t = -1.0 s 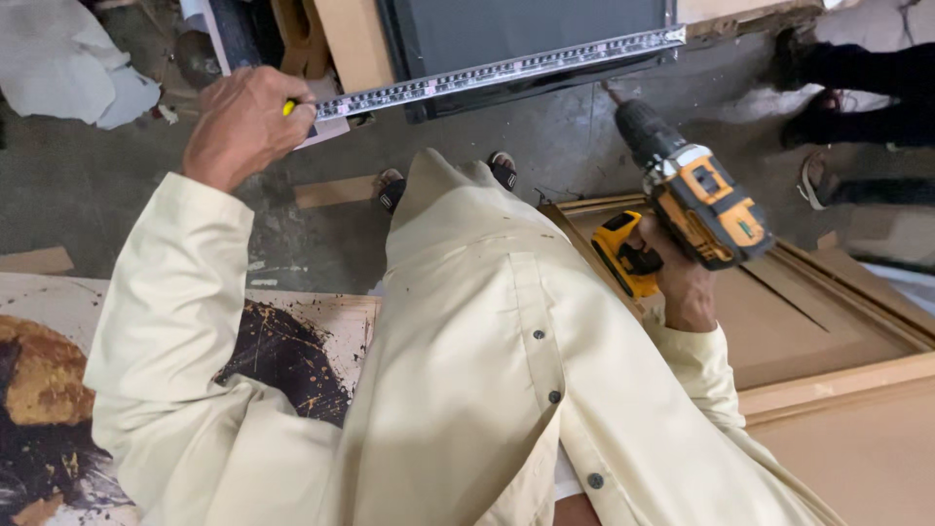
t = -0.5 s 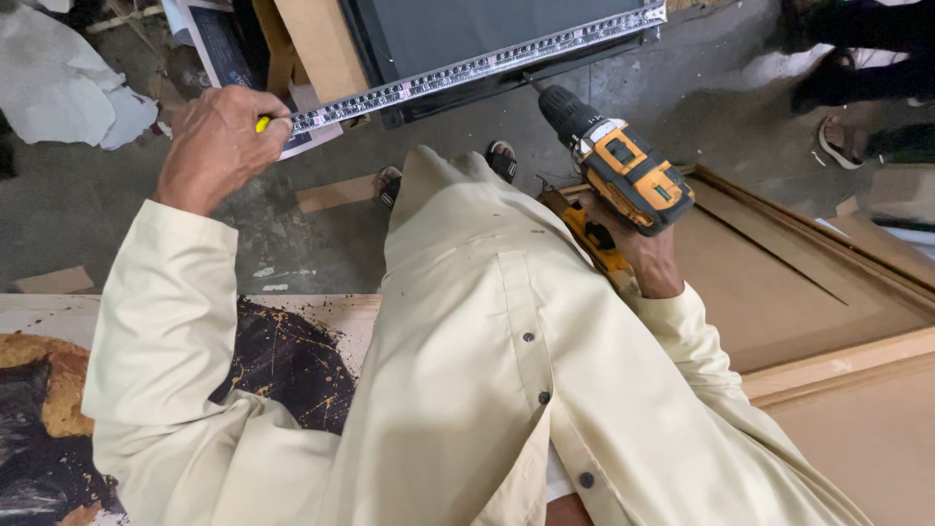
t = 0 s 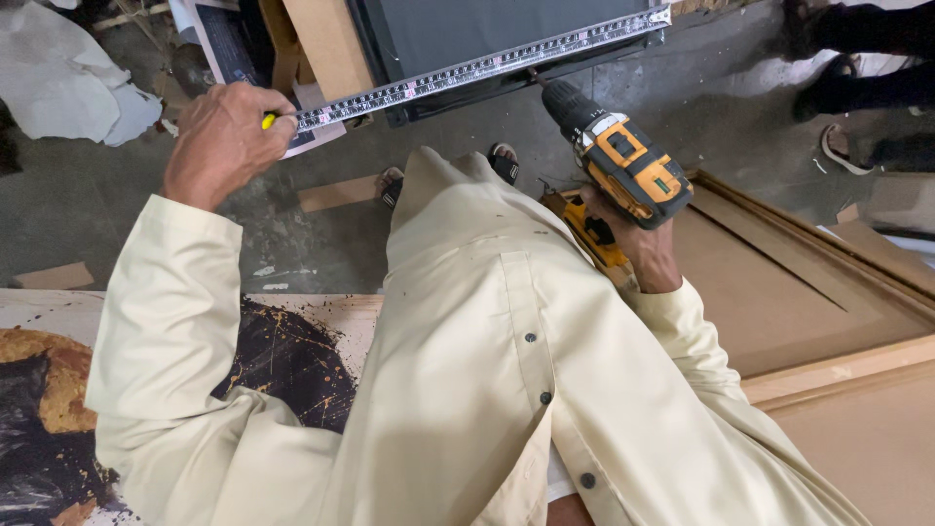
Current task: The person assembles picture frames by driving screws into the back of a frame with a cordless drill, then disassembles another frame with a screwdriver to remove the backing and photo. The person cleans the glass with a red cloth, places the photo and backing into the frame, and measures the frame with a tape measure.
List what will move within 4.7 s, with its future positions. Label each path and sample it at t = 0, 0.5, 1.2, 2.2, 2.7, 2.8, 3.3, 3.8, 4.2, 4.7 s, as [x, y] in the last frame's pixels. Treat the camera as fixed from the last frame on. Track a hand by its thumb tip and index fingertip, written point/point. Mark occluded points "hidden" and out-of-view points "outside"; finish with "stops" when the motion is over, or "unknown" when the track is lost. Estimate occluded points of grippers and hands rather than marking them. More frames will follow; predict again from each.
yellow and black tape measure: [269, 123] [263, 124] [471, 149] [456, 185] [682, 34] outside outside stops
orange and black cordless drill: [621, 178] [617, 170] [650, 47] [863, 102] outside outside outside outside outside outside
left hand: [285, 118]/[290, 116] [279, 106]/[283, 101] [460, 105]/[467, 106] [456, 129]/[467, 134] outside outside outside outside outside outside
right hand: [584, 193]/[596, 178] [579, 187]/[590, 176] [643, 103]/[640, 44] [778, 171]/[826, 107] [864, 98]/[926, 43] [873, 29]/outside outside outside outside [782, 2]/outside

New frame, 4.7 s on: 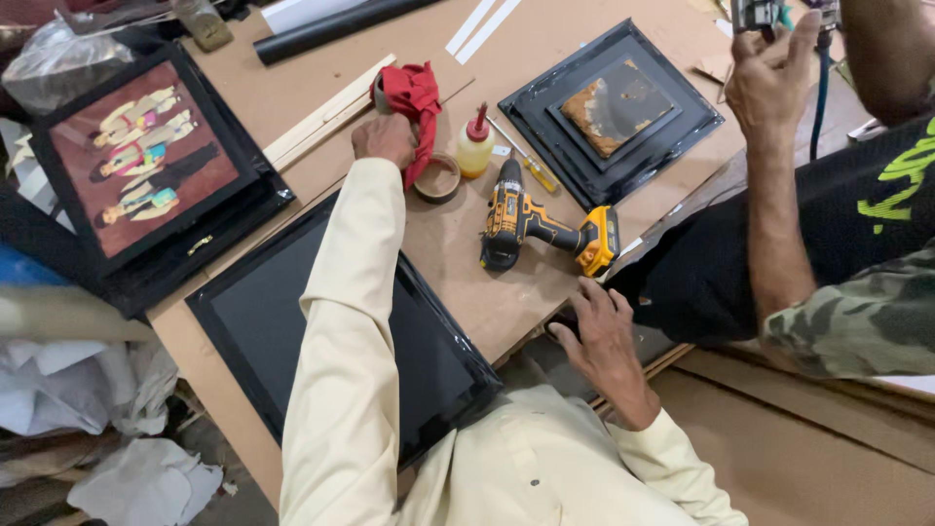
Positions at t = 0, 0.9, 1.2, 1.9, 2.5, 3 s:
small brass sawtooth hanger: hidden hidden hidden [415, 303] [413, 341] [410, 345]
left hand: [411, 138]/[405, 134] [382, 116]/[385, 111] [382, 129]/[378, 120] [394, 319]/[392, 297] [397, 337]/[408, 340] [393, 342]/[404, 346]
right hand: [555, 328]/[571, 291] [552, 342]/[566, 309] [513, 304]/[519, 272] [439, 293]/[432, 303] [426, 339]/[418, 339] [419, 342]/[412, 341]

